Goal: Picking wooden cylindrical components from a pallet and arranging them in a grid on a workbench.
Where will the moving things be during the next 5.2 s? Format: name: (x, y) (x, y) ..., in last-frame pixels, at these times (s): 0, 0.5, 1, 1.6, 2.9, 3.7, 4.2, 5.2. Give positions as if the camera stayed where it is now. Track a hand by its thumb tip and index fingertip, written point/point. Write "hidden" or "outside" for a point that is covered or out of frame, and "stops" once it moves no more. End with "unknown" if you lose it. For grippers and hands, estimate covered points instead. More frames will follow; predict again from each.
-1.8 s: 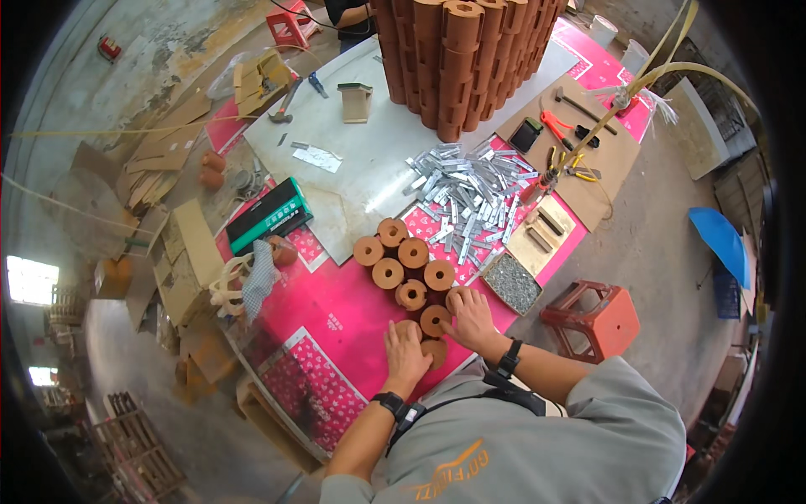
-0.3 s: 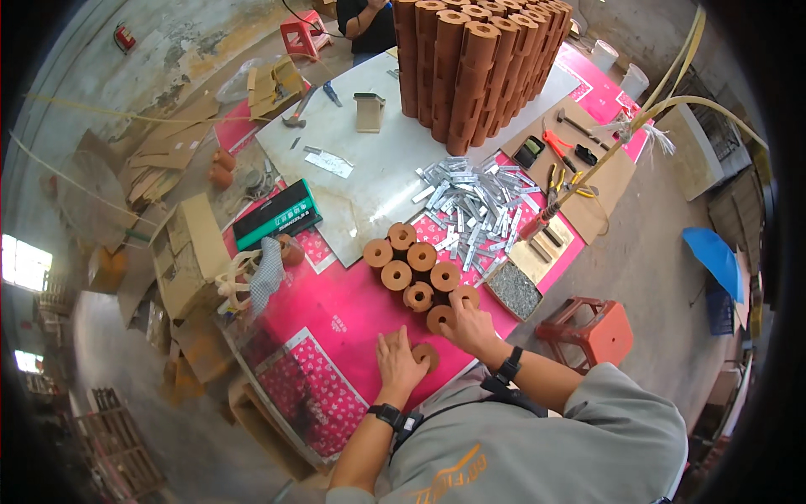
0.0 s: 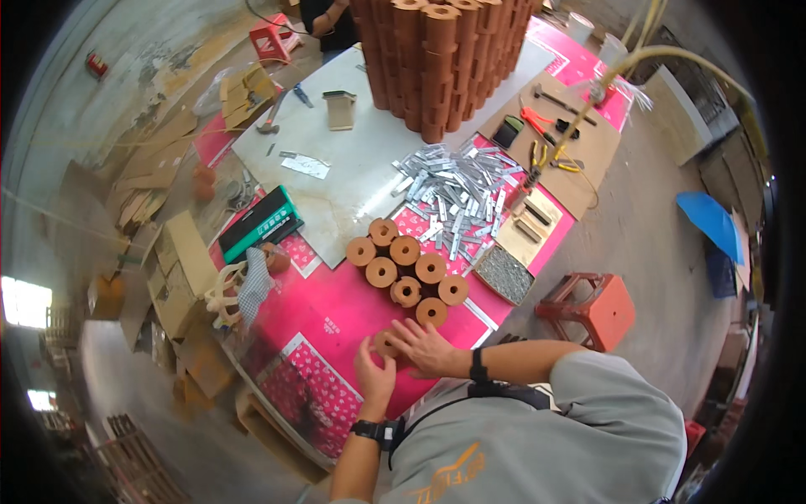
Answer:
brown wooden cylinder: (387, 343) (382, 342) (403, 363) (482, 316) (465, 306) (465, 306) hidden hidden
brown wooden cylinder: hidden hidden hidden (456, 341) (443, 327) (443, 327) hidden hidden
left hand: (388, 357)/(367, 339) (371, 384)/(355, 369) (380, 382)/(370, 370) (449, 364)/(439, 340) (424, 368)/(414, 347) (403, 421)/(404, 412) (430, 422)/(432, 411) (434, 448)/(433, 441)
right hand: (411, 365)/(390, 335) (393, 359)/(373, 332) (415, 380)/(394, 355) (470, 325)/(502, 308) (468, 362)/(475, 353) (460, 478)/(458, 477) (426, 489)/(420, 489) outside/(478, 501)

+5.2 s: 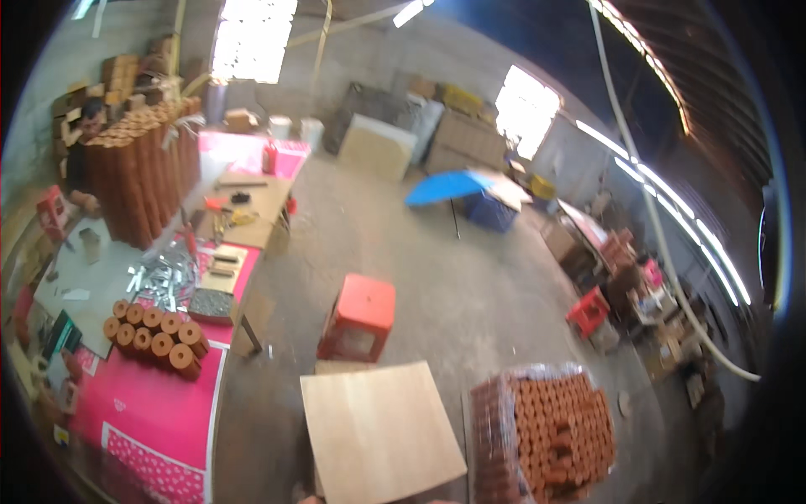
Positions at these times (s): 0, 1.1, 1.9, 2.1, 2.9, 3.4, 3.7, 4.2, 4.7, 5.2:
left hand: (325, 503)/(323, 500) outside unknown
right hand: outside (367, 502)/(359, 498) unknown

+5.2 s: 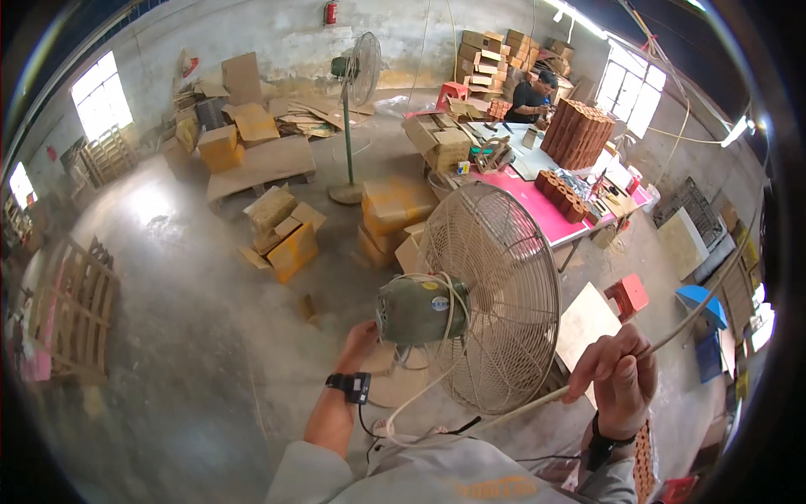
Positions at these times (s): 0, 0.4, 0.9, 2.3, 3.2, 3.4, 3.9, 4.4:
left hand: (379, 329)/(382, 326) (399, 328)/(401, 323) (400, 327)/(407, 314) (396, 316)/(398, 311) (354, 336)/(356, 330) (347, 352)/(345, 345) (429, 421)/(426, 421) (514, 427)/(511, 425)
right hand: (634, 358)/(600, 373) (558, 285)/(534, 307) (426, 238)/(418, 237) (543, 257)/(530, 247) (526, 398)/(518, 383) (503, 416)/(492, 407) (512, 478)/(508, 467) outside

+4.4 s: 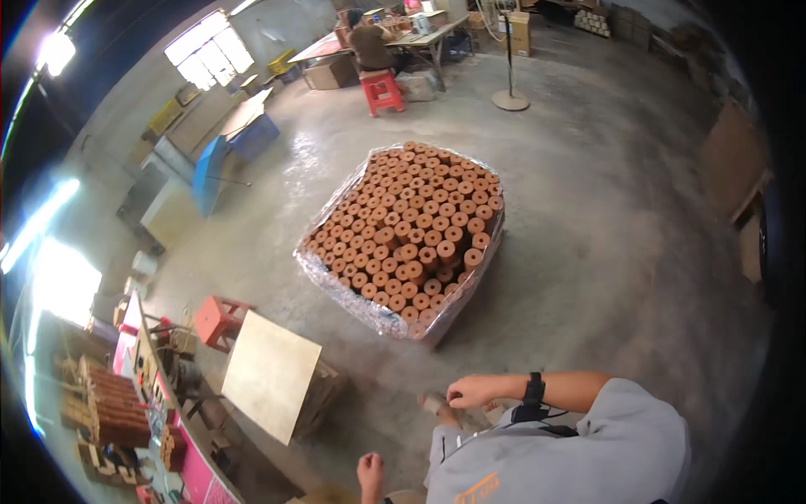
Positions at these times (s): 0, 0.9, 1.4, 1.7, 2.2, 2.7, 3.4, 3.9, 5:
left hand: (377, 457)/(377, 456) (410, 313)/(406, 314) (430, 279)/(410, 274) (432, 280)/(410, 273) (431, 279)/(411, 272) (433, 278)/(411, 273) (434, 281)/(414, 275) (431, 291)/(415, 284) (444, 443)/(431, 454)
right hand: (452, 406)/(450, 400) (488, 273)/(492, 259) (485, 278)/(485, 252) (486, 279)/(484, 251) (484, 278)/(475, 252) (475, 276)/(466, 251) (476, 280)/(468, 253) (478, 272)/(474, 253) (494, 269)/(479, 254)

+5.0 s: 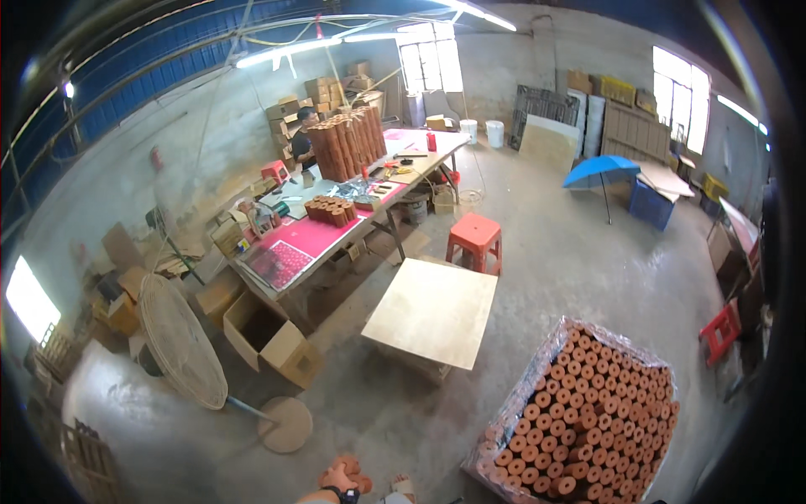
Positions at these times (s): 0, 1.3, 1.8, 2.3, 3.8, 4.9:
left hand: (358, 482)/(348, 468) (287, 394)/(273, 383) (273, 344)/(264, 333) (281, 303)/(270, 297) (301, 253)/(295, 248) (306, 239)/(297, 231)
right hand: outside (397, 337)/(401, 321) (346, 292)/(346, 281) (318, 249)/(311, 246) (311, 241)/(312, 232) (313, 226)/(308, 223)

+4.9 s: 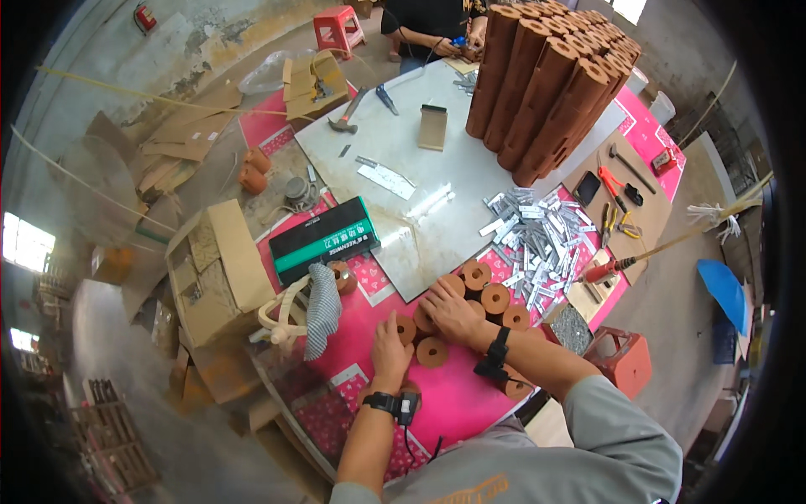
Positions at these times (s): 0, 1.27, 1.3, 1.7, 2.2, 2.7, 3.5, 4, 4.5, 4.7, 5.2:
left hand: (410, 346)/(393, 312) (422, 376)/(394, 358) (424, 376)/(397, 357) (428, 366)/(404, 338) (385, 416)/(365, 383) (426, 401)/(418, 372) (430, 396)/(428, 362) (461, 367)/(464, 334) (454, 356)/(452, 323) (453, 350)/(453, 318) (471, 412)/(481, 396)
right hand: (434, 319)/(422, 301) (453, 349)/(450, 330) (454, 347)/(451, 329) (452, 365)/(448, 344) (409, 411)/(391, 392) (456, 384)/(451, 363) (465, 410)/(457, 392) (489, 461)/(493, 446) (480, 500)/(488, 492) outside outside

